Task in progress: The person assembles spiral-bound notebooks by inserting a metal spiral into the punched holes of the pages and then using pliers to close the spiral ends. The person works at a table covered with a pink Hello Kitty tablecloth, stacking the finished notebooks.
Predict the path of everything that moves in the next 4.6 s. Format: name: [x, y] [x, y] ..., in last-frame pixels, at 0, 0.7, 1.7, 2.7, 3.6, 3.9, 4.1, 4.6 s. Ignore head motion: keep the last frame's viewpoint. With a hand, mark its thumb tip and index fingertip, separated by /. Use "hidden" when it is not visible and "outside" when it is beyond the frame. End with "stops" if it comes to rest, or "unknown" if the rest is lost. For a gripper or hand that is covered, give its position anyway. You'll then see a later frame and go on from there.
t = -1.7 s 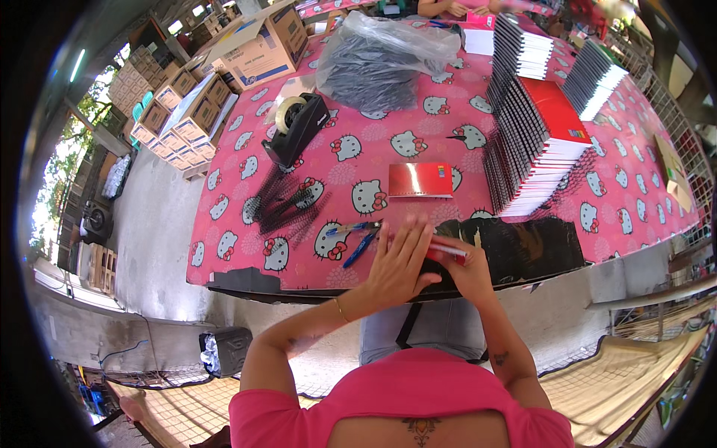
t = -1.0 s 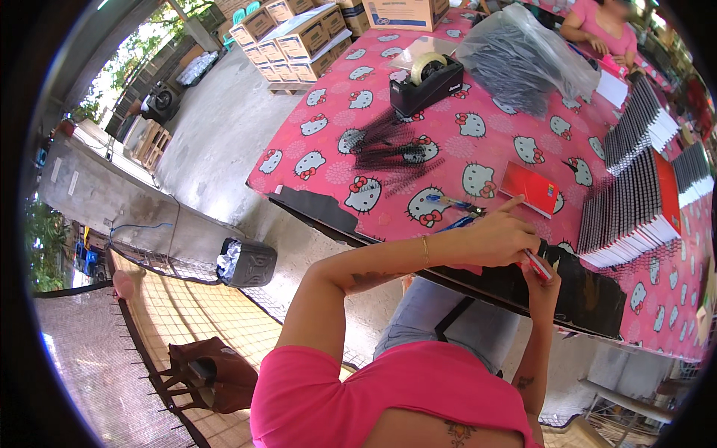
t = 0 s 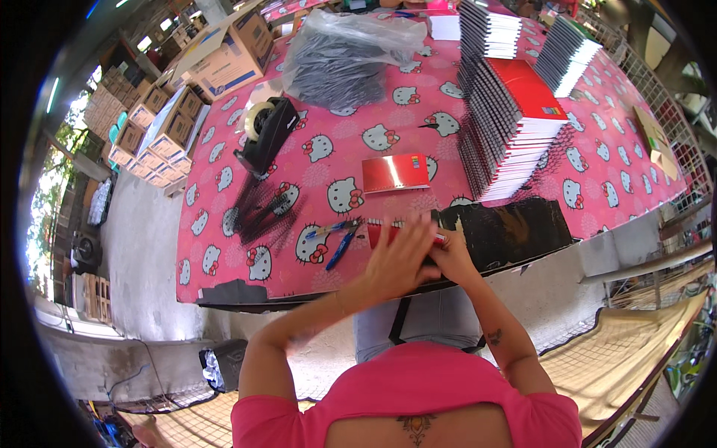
red spiral notebook: [403, 236] [403, 242] [487, 174] [522, 82] stops
red spiral notebook: [395, 172] [395, 172] [395, 172] [398, 174] [416, 224] stops
black spiral coil: [402, 225] [403, 240] [522, 178] hidden hidden hidden hidden hidden
black spiral coil: hidden hidden hidden hidden [278, 193] [353, 218] [357, 219] [356, 209]
left hand: [441, 273]/[430, 224] [425, 248]/[426, 234] [488, 178]/[496, 143] [397, 185]/[401, 172] [306, 202]/[303, 192] [361, 222]/[364, 211] [373, 224]/[372, 212] [376, 215]/[372, 210]
right hand: [419, 249]/[414, 232] [429, 251]/[426, 233] [489, 207]/[509, 158] [496, 97]/[504, 75] [429, 230]/[428, 218] [432, 233]/[425, 219] stops

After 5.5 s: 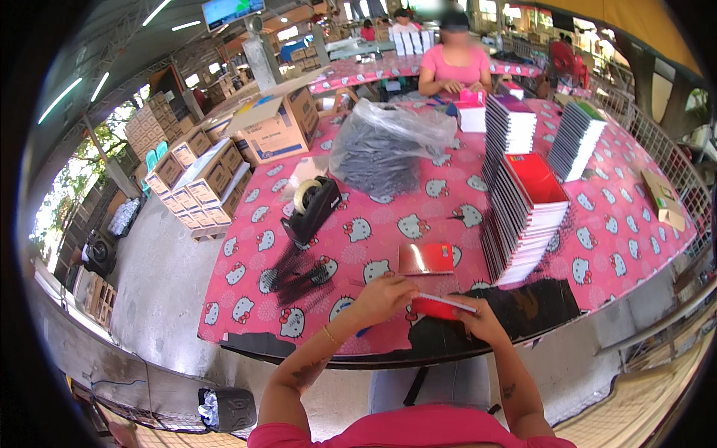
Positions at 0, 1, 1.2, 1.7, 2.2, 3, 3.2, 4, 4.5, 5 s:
black spiral coil: [387, 286] [412, 294] [420, 283] [430, 298] [434, 302] [437, 313] stops
left hand: [415, 300]/[413, 290] [418, 306]/[419, 292] [433, 312]/[424, 279] [448, 313]/[429, 267] [456, 332]/[442, 284] [445, 322]/[447, 311] [449, 328]/[450, 310] [452, 323]/[455, 312] stops
right hand: [456, 315]/[447, 300] [456, 318]/[449, 301] [459, 313]/[455, 295] [454, 320]/[448, 302] [451, 322]/[445, 298] [445, 325]/[442, 314] [444, 329]/[441, 316] [449, 324]/[449, 309] [456, 327]/[456, 316] [469, 323]/[466, 316]

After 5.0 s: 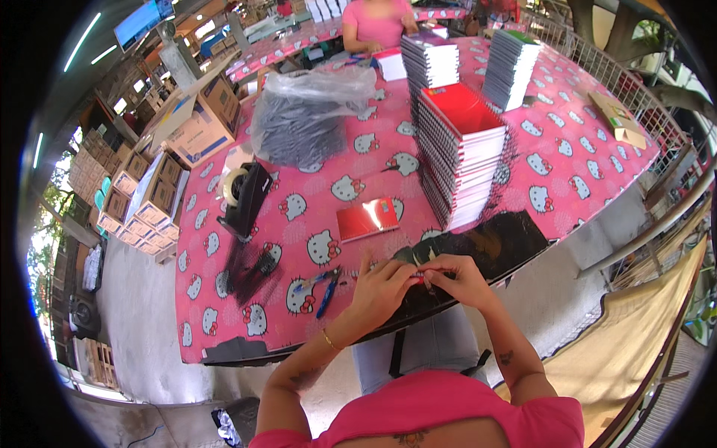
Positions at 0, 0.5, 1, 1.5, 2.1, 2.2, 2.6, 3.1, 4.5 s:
red spiral notebook: [394, 279] [394, 280] [394, 280] [447, 100] [461, 107] stops
red spiral notebook: [367, 220] [367, 220] [367, 220] [367, 220] [367, 220] [370, 219] [411, 258] [408, 264] [407, 270]
black spiral coil: hidden hidden hidden hidden hidden hidden hidden [262, 270] [359, 251]
left hand: [413, 281]/[412, 269] [413, 280]/[408, 268] [406, 281]/[409, 266] [405, 117]/[424, 96] [397, 169]/[403, 154] [375, 218]/[380, 205] [396, 264]/[402, 242] [284, 278]/[281, 270] [393, 267]/[379, 234]
right hand: [427, 277]/[422, 270] [425, 275]/[426, 271] [422, 267]/[428, 262] [503, 190]/[521, 164] [535, 179]/[544, 155] [532, 220]/[537, 199] [420, 261]/[426, 239] [419, 265]/[417, 249] [420, 270]/[416, 256]

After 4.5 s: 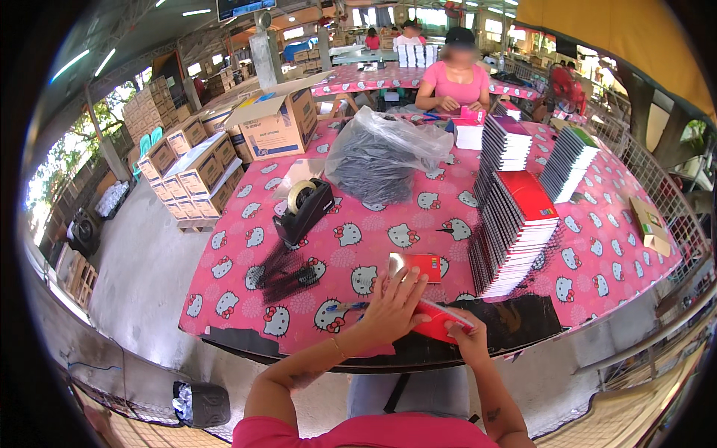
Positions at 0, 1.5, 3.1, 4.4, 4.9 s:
red spiral notebook: [438, 321] [436, 331] [420, 334] stops
black spiral coil: [403, 293] [424, 313] [420, 323] hidden hidden
left hand: [428, 315]/[425, 284] [438, 340]/[424, 295] [424, 335]/[427, 323] [429, 342]/[428, 332] [429, 342]/[430, 330]
right hand: [448, 325]/[447, 313] [444, 330]/[441, 315] [421, 341]/[418, 329] unknown

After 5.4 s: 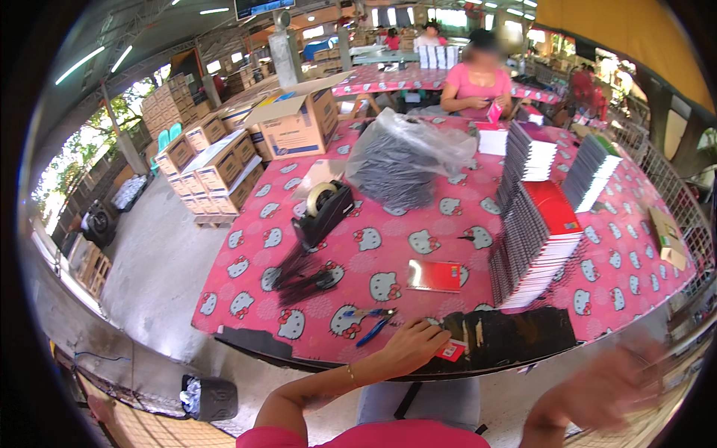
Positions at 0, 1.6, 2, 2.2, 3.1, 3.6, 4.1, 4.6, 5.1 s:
red spiral notebook: [438, 346] [437, 330] [434, 324] [432, 321] [437, 326] [436, 329] [443, 320] [595, 242] [558, 206]
black spiral coil: hidden [434, 324] [436, 314] [434, 314] [436, 321] [438, 320] [443, 314] [619, 250] hidden
left hand: [442, 348]/[446, 336] [450, 341]/[451, 315] [456, 356]/[454, 321] [452, 343]/[453, 318] [452, 327]/[454, 320] [450, 329]/[450, 320] [441, 322]/[447, 312] [580, 220]/[587, 187] [525, 183]/[519, 169]
right hand: [625, 433]/[669, 382] [447, 338]/[447, 328] [449, 337]/[450, 330] [448, 336]/[449, 329] [452, 331]/[454, 320] [462, 332]/[465, 327] [462, 322]/[470, 314] [579, 263]/[599, 227] [567, 208]/[569, 189]

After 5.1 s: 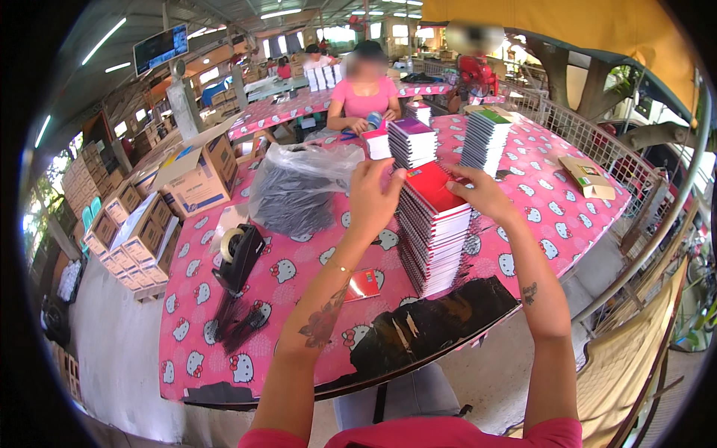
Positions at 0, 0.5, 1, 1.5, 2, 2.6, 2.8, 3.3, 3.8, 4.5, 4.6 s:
red spiral notebook: [356, 287] [370, 312] [373, 347] [373, 327] [371, 327] [371, 327] [370, 327] [374, 334] [378, 331] [381, 336] [381, 336]
black spiral coil: hidden hidden hidden [240, 316] [338, 330] [319, 330] [320, 330] [319, 331] [341, 319] [357, 326] [359, 326]
left hand: [400, 177]/[391, 166] [382, 336]/[373, 302] [368, 356]/[368, 336] [252, 324]/[246, 312] [354, 338]/[350, 314] [332, 330]/[329, 313] [336, 333]/[334, 323] [344, 333]/[344, 321] [369, 338]/[360, 318] [366, 333]/[368, 322] [365, 334]/[367, 323]
right hand: [449, 186]/[449, 168] [401, 317]/[389, 278] [400, 359]/[395, 338] [386, 332]/[392, 315] [383, 331]/[391, 316] [384, 329]/[380, 320] [384, 330]/[379, 319] [389, 334]/[384, 326] stops

